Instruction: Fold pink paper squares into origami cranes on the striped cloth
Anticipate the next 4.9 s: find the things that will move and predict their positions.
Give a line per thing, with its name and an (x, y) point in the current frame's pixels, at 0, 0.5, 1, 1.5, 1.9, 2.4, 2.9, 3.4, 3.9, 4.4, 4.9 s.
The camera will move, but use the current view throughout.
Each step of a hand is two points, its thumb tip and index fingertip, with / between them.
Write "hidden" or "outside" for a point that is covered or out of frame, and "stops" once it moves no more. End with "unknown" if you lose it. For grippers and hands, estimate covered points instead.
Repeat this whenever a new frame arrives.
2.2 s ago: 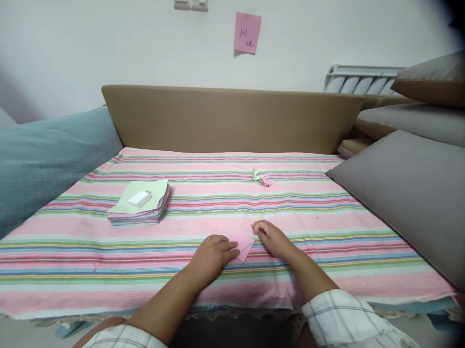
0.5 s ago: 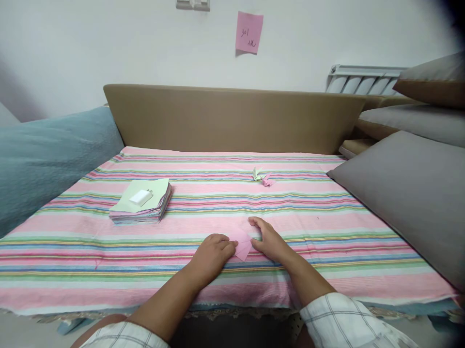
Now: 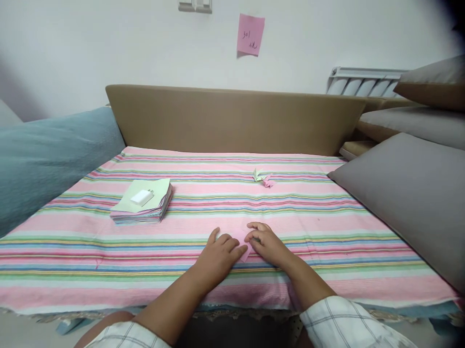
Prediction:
partly folded pink paper square: (240, 242) (241, 243) (232, 248) (228, 247) (227, 247) (226, 247) (226, 248) (225, 248) (225, 248) (224, 249) (229, 246)
left hand: (238, 255)/(247, 249) (237, 256)/(242, 254) (227, 259)/(237, 255) (220, 258)/(228, 254) (212, 256)/(217, 254) (217, 251)/(216, 241) (219, 249)/(218, 249) (202, 243)/(203, 247) (221, 268)/(233, 259) (212, 263)/(212, 261) (226, 258)/(230, 248)
right hand: (253, 241)/(245, 242) (253, 241)/(244, 242) (245, 250)/(235, 253) (235, 255)/(234, 253) (236, 255)/(235, 253) (235, 252)/(235, 253) (234, 252)/(229, 243) stops

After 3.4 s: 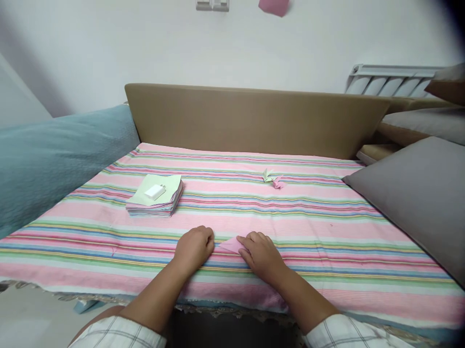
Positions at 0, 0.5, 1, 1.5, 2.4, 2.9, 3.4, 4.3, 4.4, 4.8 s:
partly folded pink paper square: (232, 246) (232, 246) (232, 246) (237, 244) (244, 245) (244, 246) (243, 246) (237, 253) (238, 253) (238, 249)
left hand: (210, 239)/(211, 243) (228, 265)/(240, 257) (220, 259)/(219, 257) (233, 256)/(238, 246) (229, 281)/(237, 251) (221, 243)/(217, 241) (228, 246)/(226, 244) (222, 245)/(232, 241) (225, 245)/(234, 241) (231, 263)/(235, 243)
right hand: (241, 250)/(237, 238) (243, 250)/(237, 239) (243, 250)/(237, 239) (243, 250)/(237, 239) (263, 243)/(251, 231) (261, 236)/(256, 231) (256, 244)/(257, 241) (243, 266)/(241, 262) (248, 251)/(244, 251) (249, 248)/(245, 247)

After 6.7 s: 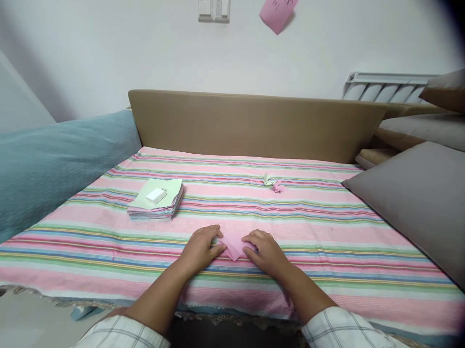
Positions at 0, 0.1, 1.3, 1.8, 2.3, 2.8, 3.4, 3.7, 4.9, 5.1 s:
partly folded pink paper square: (233, 246) (232, 243) (234, 241) (234, 243) (234, 243) (233, 245) (234, 245) (237, 245) (245, 245) (245, 244)
left hand: (223, 246)/(223, 237) (222, 243)/(220, 234) (240, 259)/(240, 247) (237, 265)/(239, 249) (234, 263)/(236, 245) (234, 262)/(236, 244) (235, 259)/(237, 241) (235, 255)/(237, 240) (238, 251)/(239, 248) (239, 251)/(241, 248)
right hand: (245, 248)/(241, 241) (245, 248)/(241, 243) (244, 250)/(240, 243) (243, 250)/(239, 243) (242, 250)/(239, 244) (240, 252)/(238, 241) (240, 252)/(238, 240) (241, 252)/(238, 240) (256, 248)/(248, 234) (250, 255)/(248, 224)

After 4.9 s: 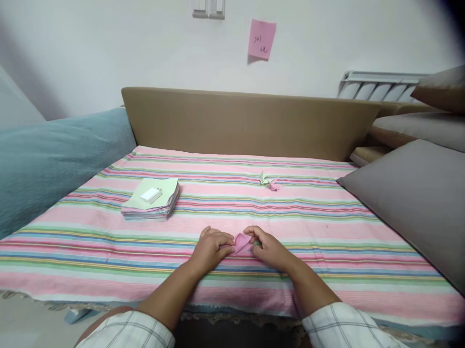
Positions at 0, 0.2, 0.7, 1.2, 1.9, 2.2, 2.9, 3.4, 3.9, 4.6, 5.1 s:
partly folded pink paper square: (241, 244) (241, 243) (241, 244) (239, 245) (234, 246) (233, 245) (232, 245) stops
left hand: (235, 250)/(236, 247) (235, 250)/(237, 247) (236, 248)/(239, 246) (232, 246)/(233, 248) (229, 248)/(224, 251) (229, 248)/(224, 251) (228, 248)/(222, 250) (226, 249)/(219, 247) (221, 244)/(216, 240) (217, 245)/(216, 238) (199, 237)/(207, 233)
right hand: (252, 247)/(244, 233) (246, 254)/(244, 223) (250, 239)/(246, 236) (249, 240)/(239, 240) (240, 248)/(241, 253) (238, 247)/(241, 252) (239, 246)/(242, 252) (236, 247)/(232, 249) stops

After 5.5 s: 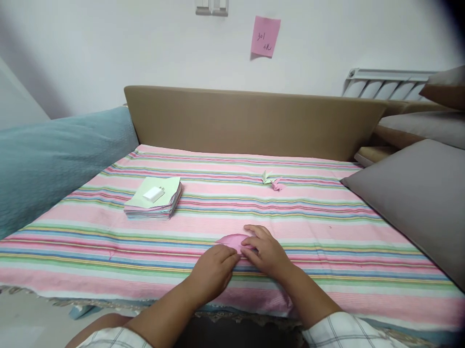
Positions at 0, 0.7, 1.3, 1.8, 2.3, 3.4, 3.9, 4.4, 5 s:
left hand: (231, 266)/(244, 258) (233, 264)/(245, 257) (235, 264)/(248, 255) (234, 264)/(247, 255) (243, 274)/(249, 253) stops
right hand: (244, 247)/(242, 246) (247, 244)/(249, 247) (254, 245)/(255, 248) (262, 245)/(257, 247) (267, 246)/(261, 241) (253, 246)/(256, 249) (252, 245)/(256, 248) (248, 247)/(257, 244) (266, 242)/(260, 237)

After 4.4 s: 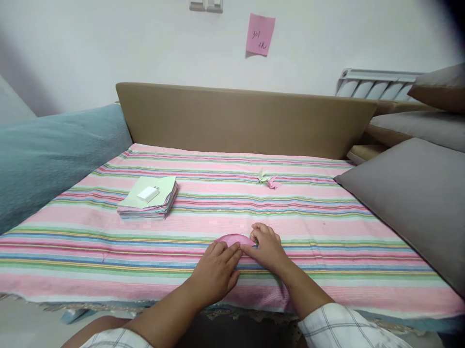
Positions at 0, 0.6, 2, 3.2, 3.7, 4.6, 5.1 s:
left hand: (239, 272)/(246, 251) (239, 272)/(246, 252) (220, 237)/(222, 239) (216, 238)/(224, 237) (214, 240)/(224, 238) (236, 268)/(240, 253) (235, 267)/(237, 254)
right hand: (244, 246)/(253, 243) (261, 241)/(256, 235) (244, 241)/(233, 233) (242, 241)/(231, 235) (242, 241)/(231, 236) (241, 234)/(235, 233) (237, 234)/(238, 237)

